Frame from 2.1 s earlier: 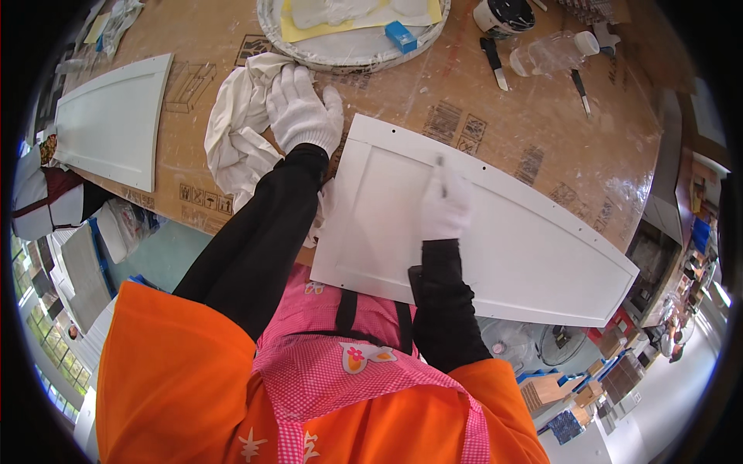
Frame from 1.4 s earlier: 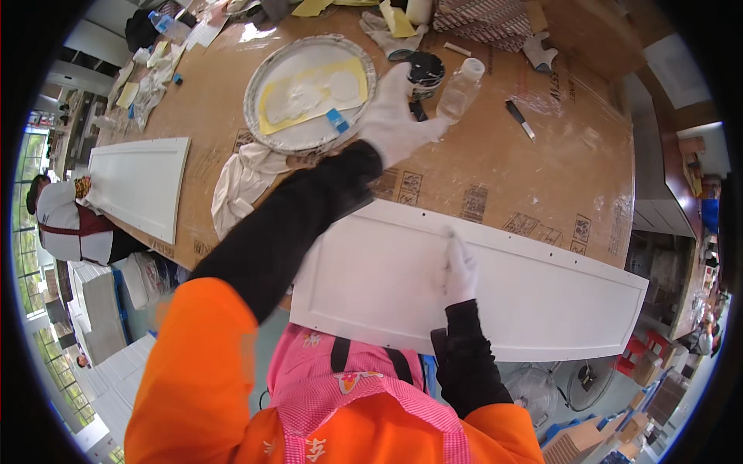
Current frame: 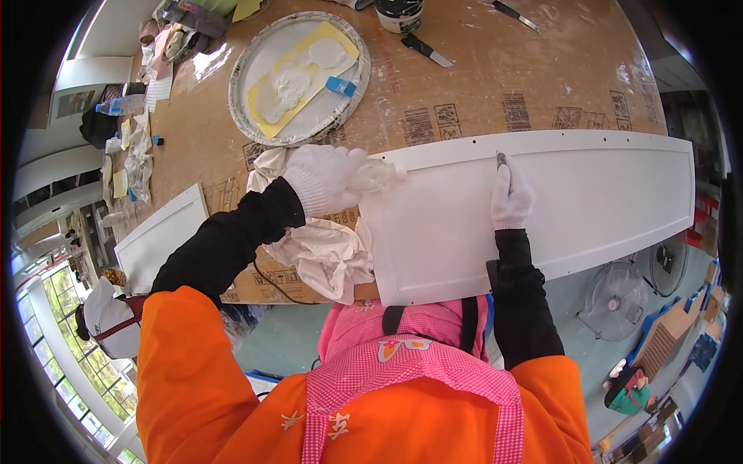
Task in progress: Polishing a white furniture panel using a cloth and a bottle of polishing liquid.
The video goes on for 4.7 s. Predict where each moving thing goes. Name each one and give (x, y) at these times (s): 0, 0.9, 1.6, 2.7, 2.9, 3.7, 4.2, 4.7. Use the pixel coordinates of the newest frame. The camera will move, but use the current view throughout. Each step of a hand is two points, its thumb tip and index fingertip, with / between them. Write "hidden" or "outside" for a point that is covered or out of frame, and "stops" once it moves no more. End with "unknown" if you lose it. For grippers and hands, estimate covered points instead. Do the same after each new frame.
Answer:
clear plastic bottle with white cap: (369, 177) (290, 180) (311, 202) (334, 196) (338, 176) (349, 163) stops
small flat metal blade: (502, 162) (427, 175) (444, 170) hidden hidden hidden hidden hidden
left hand: (356, 193)/(351, 163) (334, 191)/(317, 157) (332, 200)/(319, 176) (355, 201)/(343, 177) (351, 191)/(325, 161) (362, 188)/(336, 160) stops
right hand: (504, 168)/(504, 156) (430, 186)/(433, 163) (438, 185)/(441, 157) (435, 185)/(433, 162) (440, 171)/(437, 149) stops

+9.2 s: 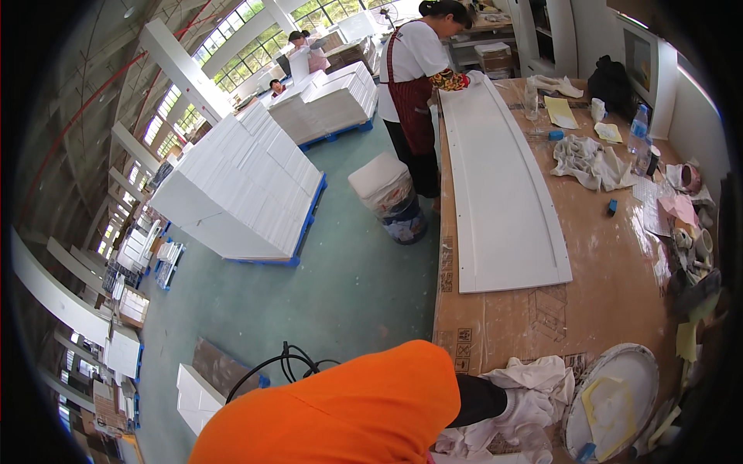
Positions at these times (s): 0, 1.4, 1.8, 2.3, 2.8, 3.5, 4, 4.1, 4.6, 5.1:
clear plastic bottle with white cap: (535, 444) (534, 441) (532, 443) (535, 442) (535, 443) (533, 444) (538, 436) (539, 435) (539, 435) (539, 427)

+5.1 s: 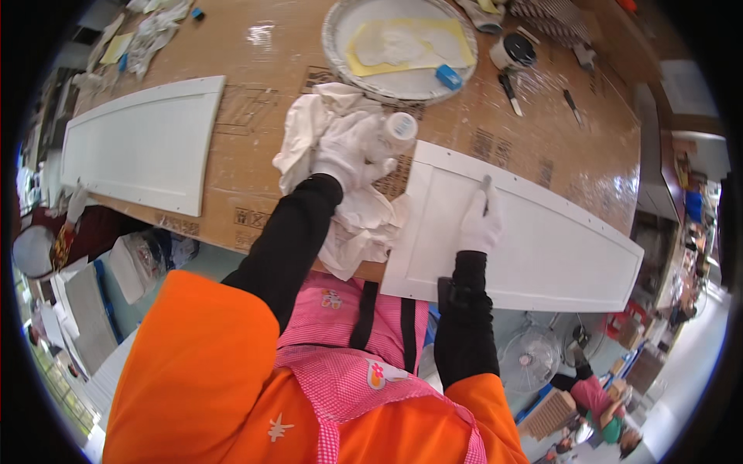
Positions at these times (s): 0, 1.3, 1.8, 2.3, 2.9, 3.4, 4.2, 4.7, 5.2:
clear plastic bottle with white cap: (388, 136) (354, 142) (353, 140) (363, 142) hidden hidden hidden hidden hidden
small flat metal blade: (485, 187) (485, 193) (473, 190) (470, 191) (427, 175) (434, 163) (441, 164) (435, 161) (444, 171)
left hand: (391, 161)/(382, 121) (376, 167)/(365, 119) (372, 163)/(364, 125) (375, 166)/(368, 118) (363, 144)/(355, 110) (371, 139)/(368, 112) (376, 137)/(369, 118) (368, 134)/(362, 118) (367, 141)/(358, 124)
right hand: (479, 192)/(488, 183) (471, 201)/(481, 185) (470, 200)/(477, 184) (468, 200)/(474, 187) (426, 186)/(431, 177) (434, 174)/(441, 158) (440, 176)/(444, 159) (434, 172)/(439, 158) (442, 178)/(445, 167)

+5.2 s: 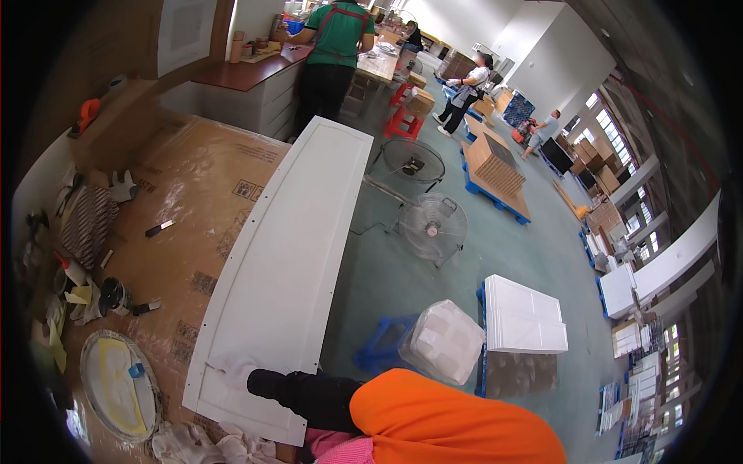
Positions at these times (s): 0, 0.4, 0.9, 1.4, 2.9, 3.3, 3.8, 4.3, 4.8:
clear plastic bottle with white cap: hidden hidden hidden hidden hidden (187, 429) (191, 430) (197, 453) (196, 450)
small flat metal blade: (216, 368) (216, 369) (215, 368) (213, 369) hidden (228, 344) (222, 354) (218, 358) (215, 361)
left hand: (195, 427)/(184, 429) (195, 426)/(182, 429) (190, 429)/(175, 427) (187, 429)/(170, 425) (197, 429)/(171, 431) (206, 424)/(181, 426) (209, 425)/(177, 425) (208, 434)/(182, 429) (196, 431)/(170, 429)
right hand: (220, 372)/(213, 364) (220, 370)/(211, 361) (221, 372)/(213, 364) (219, 371)/(207, 362) (224, 360)/(220, 352) (232, 352)/(230, 343) (224, 364)/(211, 351) (226, 375)/(220, 362) (218, 368)/(211, 362)

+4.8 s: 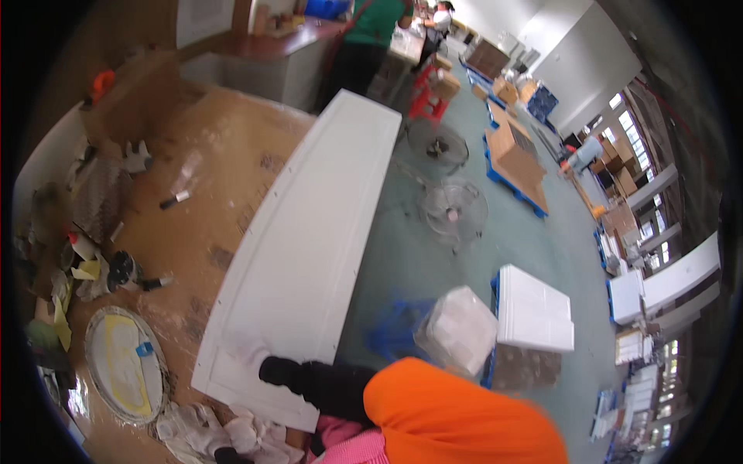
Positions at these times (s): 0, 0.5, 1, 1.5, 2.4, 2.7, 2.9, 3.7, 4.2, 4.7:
clear plastic bottle with white cap: (194, 431) (194, 429) (193, 427) (190, 418) outside outside outside stops
crumpled white cloth: (221, 435) (221, 435) (221, 435) (221, 435) (194, 453) (200, 394) (251, 251) (207, 352) (194, 389) (236, 298)
small flat metal blade: (227, 339) (223, 342) (225, 255) (193, 236) stops
left hand: (202, 411)/(176, 408) (201, 406)/(172, 404) (215, 410)/(188, 406) (214, 405)/(179, 406) outside (199, 462)/outside (202, 455)/outside (222, 452)/outside stops
right hand: (230, 346)/(222, 340) (225, 339)/(219, 330) (227, 254)/(231, 258) (221, 386)/(215, 379) (205, 462)/(178, 448) (196, 375)/(184, 360) (235, 240)/(234, 223) (214, 353)/(198, 337) (184, 356)/(179, 359) (228, 295)/(225, 279)

